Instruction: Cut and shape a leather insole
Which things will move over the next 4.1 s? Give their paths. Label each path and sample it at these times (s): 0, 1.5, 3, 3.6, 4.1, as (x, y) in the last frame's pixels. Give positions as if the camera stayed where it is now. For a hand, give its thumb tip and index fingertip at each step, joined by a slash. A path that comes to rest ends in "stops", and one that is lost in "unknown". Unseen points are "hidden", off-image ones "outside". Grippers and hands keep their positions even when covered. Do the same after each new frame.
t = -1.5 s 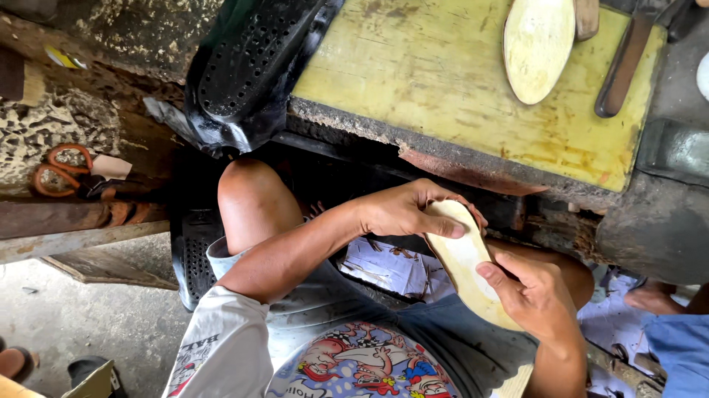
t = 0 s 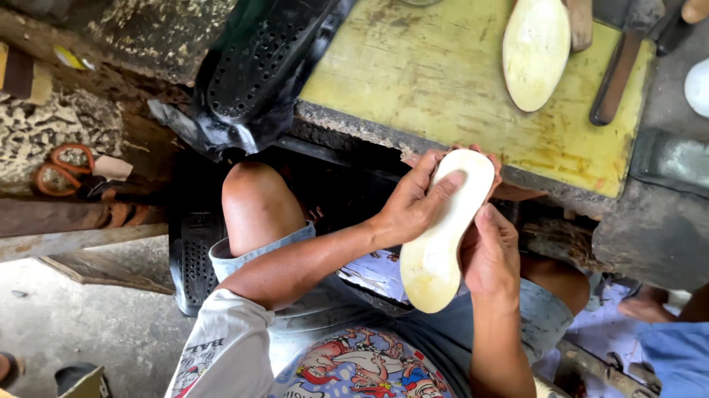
cream insole with brown leather edging: (446, 230) (439, 227) (433, 228) (439, 234) (461, 257)
left hand: (460, 174)/(466, 163) (452, 159)/(452, 160) (461, 173)/(456, 167) (464, 186)/(461, 177) (473, 214)/(489, 201)
right hand: (482, 203)/(462, 218) (471, 204)/(457, 204) (480, 186)/(464, 204) (489, 203)/(476, 209) (475, 239)/(479, 219)

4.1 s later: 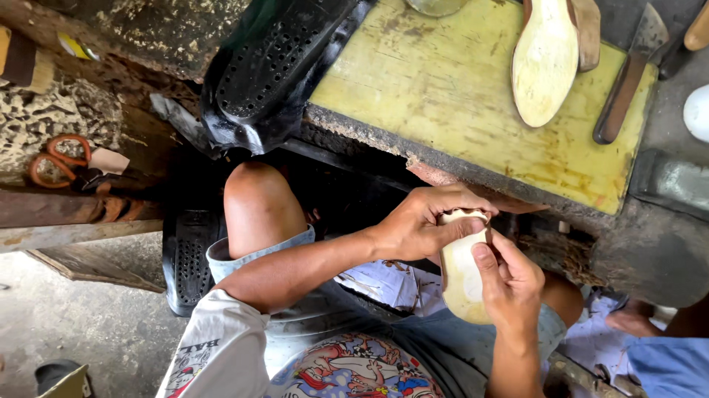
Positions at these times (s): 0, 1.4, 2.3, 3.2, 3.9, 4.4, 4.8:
cream insole with brown leather edging: (464, 266) (431, 255) (419, 260) (435, 253) (400, 269) (399, 213) (386, 194)
left hand: (480, 224)/(495, 212) (482, 219)/(493, 207) (477, 245)/(496, 232) (482, 217)/(493, 198) (475, 244)/(485, 232) (481, 231)/(499, 196) (484, 233)/(483, 214)
right hand: (478, 249)/(482, 228) (502, 228)/(485, 250) (503, 245)/(490, 258) (508, 213)/(480, 217) (484, 244)/(471, 251) (504, 241)/(489, 241) (501, 237)/(486, 241)

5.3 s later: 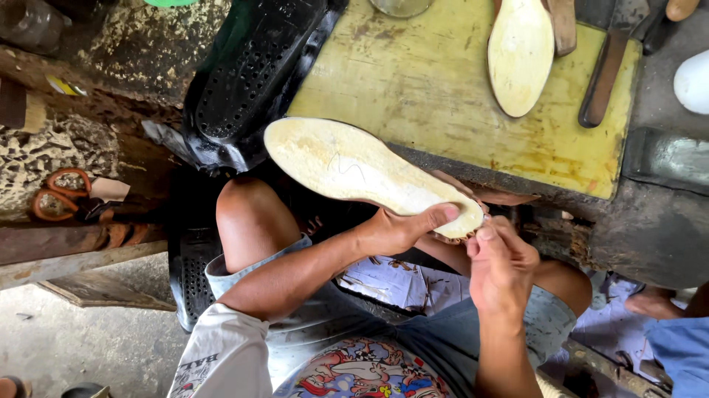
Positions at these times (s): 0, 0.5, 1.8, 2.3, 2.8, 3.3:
cream insole with brown leather edging: (371, 177) (379, 171) (454, 199) (440, 123) (442, 120) (450, 165)
left hand: (466, 224)/(473, 206) (474, 233)/(485, 215) (479, 246)/(475, 245) (464, 186)/(481, 173) (501, 170)/(499, 180) (499, 194)/(504, 192)
right hand: (482, 226)/(474, 239) (487, 227)/(467, 224) (412, 228)/(395, 202) (492, 221)/(480, 182) (504, 196)/(475, 183) (468, 231)/(468, 226)

